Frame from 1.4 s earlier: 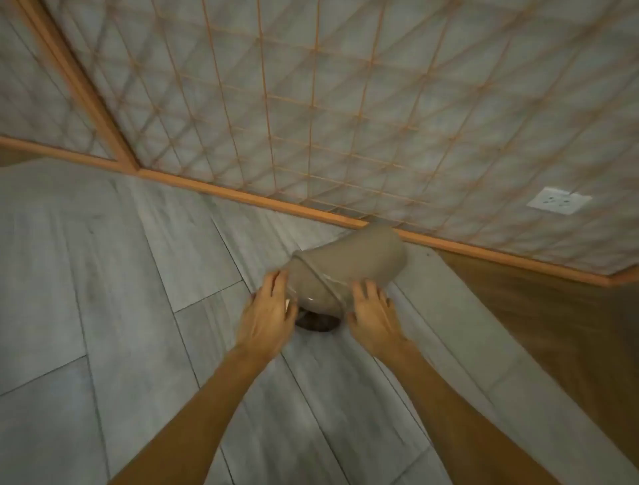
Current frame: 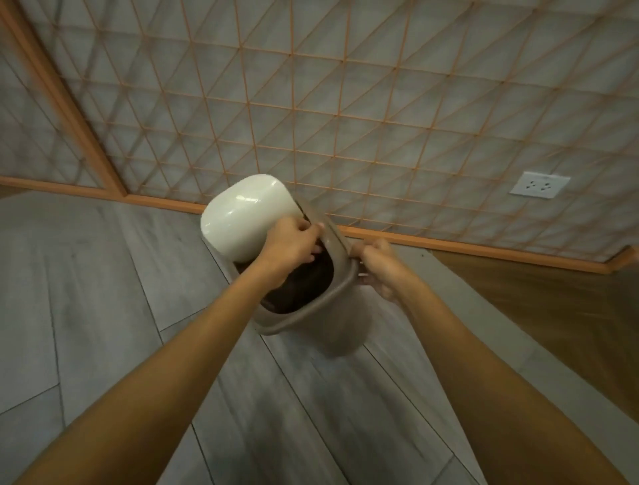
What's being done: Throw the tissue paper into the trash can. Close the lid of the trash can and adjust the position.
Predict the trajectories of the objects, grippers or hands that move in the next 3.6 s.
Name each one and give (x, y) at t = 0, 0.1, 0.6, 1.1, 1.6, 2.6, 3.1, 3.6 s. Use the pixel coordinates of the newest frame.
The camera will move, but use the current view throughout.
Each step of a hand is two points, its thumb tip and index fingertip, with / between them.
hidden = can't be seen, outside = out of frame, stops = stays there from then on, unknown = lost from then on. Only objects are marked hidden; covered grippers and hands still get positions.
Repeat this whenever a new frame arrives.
brown trash can with white swing lid: (298, 275) (301, 278) (326, 288) (321, 298) (322, 301) (341, 264) (353, 227) (355, 216)
left hand: (319, 222)/(323, 228) (320, 217)/(321, 219) (312, 232)/(277, 198) (302, 217)/(284, 216) (277, 238)/(260, 238) (298, 277)/(292, 245) (315, 230)/(320, 212) (315, 212)/(316, 206)
right hand: (349, 253)/(345, 254) (356, 265)/(353, 261) (386, 298)/(374, 294) (381, 306)/(372, 302) (383, 302)/(379, 279) (377, 289)/(402, 269) (384, 245)/(401, 230) (383, 230)/(388, 223)

